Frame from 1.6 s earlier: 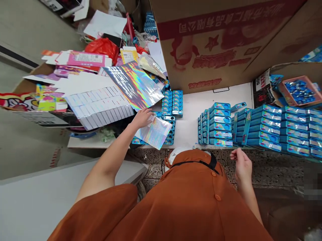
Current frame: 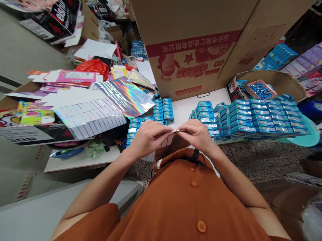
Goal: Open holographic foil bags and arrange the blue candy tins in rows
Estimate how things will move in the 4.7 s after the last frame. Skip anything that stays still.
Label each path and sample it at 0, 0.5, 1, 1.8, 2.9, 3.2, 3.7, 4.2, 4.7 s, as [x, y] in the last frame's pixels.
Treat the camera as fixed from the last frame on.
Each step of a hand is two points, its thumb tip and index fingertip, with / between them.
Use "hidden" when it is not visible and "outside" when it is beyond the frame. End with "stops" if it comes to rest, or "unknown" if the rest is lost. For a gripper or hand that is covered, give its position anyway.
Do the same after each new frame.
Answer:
small holographic sticker sheet: [165, 145] [172, 150] [175, 137] [168, 145] [167, 151] [169, 151] [158, 137] [150, 128] [152, 128]
holographic sticker strip: hidden hidden hidden hidden hidden hidden [181, 124] [222, 113] [225, 113]
left hand: [171, 133]/[172, 132] [173, 131]/[175, 131] [175, 125]/[175, 124] [173, 124]/[173, 127] [172, 126]/[173, 128] [175, 125]/[175, 127] [158, 115]/[158, 116] [164, 112]/[164, 111] [225, 113]/[220, 110]
right hand: [177, 132]/[177, 133] [176, 131]/[177, 133] [180, 127]/[176, 119] [177, 128]/[179, 124] [179, 130]/[174, 126] [181, 130]/[176, 128] [189, 123]/[187, 124] [229, 112]/[230, 112] [233, 110]/[231, 112]

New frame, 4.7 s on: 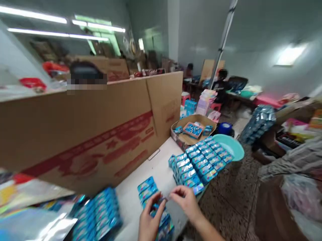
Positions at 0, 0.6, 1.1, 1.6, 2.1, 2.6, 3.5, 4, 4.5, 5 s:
holographic sticker strip: [166, 197] [169, 189] [164, 196] [165, 203] [165, 204] [164, 207] [164, 207] [164, 207] [164, 206] [162, 208]
left hand: [166, 198]/[162, 191] [165, 198]/[165, 200] [156, 198]/[157, 191] [158, 200]/[156, 202] stops

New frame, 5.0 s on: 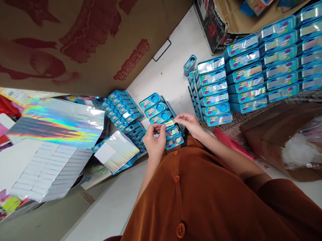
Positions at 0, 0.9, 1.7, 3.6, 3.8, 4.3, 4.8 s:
small holographic sticker sheet: [117, 152] [117, 152] [117, 152] [140, 168] [140, 181] [115, 207] [114, 217]
holographic sticker strip: [170, 124] [168, 128] [165, 131] stops
left hand: [163, 126]/[163, 128] [164, 128]/[158, 129] [153, 132]/[143, 131] [113, 192]/[119, 192] [108, 214]/[112, 203] [87, 233]/[102, 214] [91, 230]/[107, 215]
right hand: [175, 120]/[176, 120] [167, 126]/[174, 125] [182, 119]/[181, 123] [122, 196]/[134, 182] [115, 214]/[131, 200] [103, 221]/[85, 225] [108, 222]/[96, 227]

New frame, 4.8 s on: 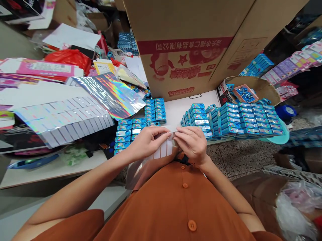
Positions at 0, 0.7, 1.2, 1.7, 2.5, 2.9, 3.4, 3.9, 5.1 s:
small holographic sticker sheet: [152, 161] [157, 154] [174, 142] [173, 143] [157, 153] [158, 151] [131, 134] stops
holographic sticker strip: hidden hidden hidden hidden [176, 129] [176, 131] [202, 125] [210, 117] [206, 114]
right hand: [178, 139]/[175, 133] [174, 137]/[173, 131] [181, 134]/[177, 131] [183, 135]/[179, 133] [181, 132]/[177, 130] [182, 132]/[177, 131] [209, 128]/[208, 126] [219, 119]/[218, 120] [214, 114]/[216, 112]

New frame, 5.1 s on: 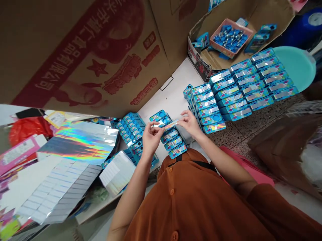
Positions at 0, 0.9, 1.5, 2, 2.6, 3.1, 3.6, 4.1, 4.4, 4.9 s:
small holographic sticker sheet: [118, 173] [118, 173] [118, 173] [118, 173] [118, 173] [118, 173] [120, 172] [116, 193] [115, 224] [117, 228]
left hand: [165, 128]/[159, 124] [165, 128]/[159, 127] [165, 127]/[157, 127] [164, 129]/[156, 128] [164, 129]/[157, 127] [140, 148]/[137, 149] [118, 167]/[111, 162] [109, 192]/[115, 183] [102, 212]/[111, 201] [100, 212]/[110, 204]
right hand: [178, 122]/[182, 115] [175, 123]/[179, 119] [177, 121]/[182, 117] [177, 123]/[180, 119] [176, 126]/[177, 125] [181, 126]/[183, 125] [184, 140]/[187, 136] [143, 182]/[138, 176] [118, 203]/[100, 206] [118, 205]/[102, 211]

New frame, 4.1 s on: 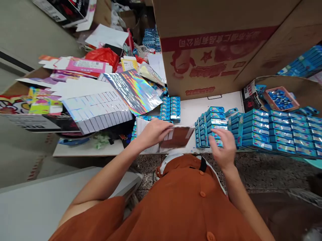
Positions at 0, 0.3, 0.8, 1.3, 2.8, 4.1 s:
small holographic sticker sheet: [166, 137] [162, 157] [160, 162] [137, 124] [149, 124] [149, 124]
holographic sticker strip: hidden hidden hidden [185, 138] [241, 108] [236, 111]
left hand: [171, 130]/[173, 128] [172, 137]/[175, 136] [172, 136]/[174, 137] [151, 113]/[151, 111] [229, 111]/[223, 107] [226, 112]/[219, 107]
right hand: [211, 138]/[211, 131] [181, 140]/[176, 131] [180, 142]/[174, 136] [190, 137]/[188, 138] [233, 113]/[231, 114] [227, 115]/[224, 116]

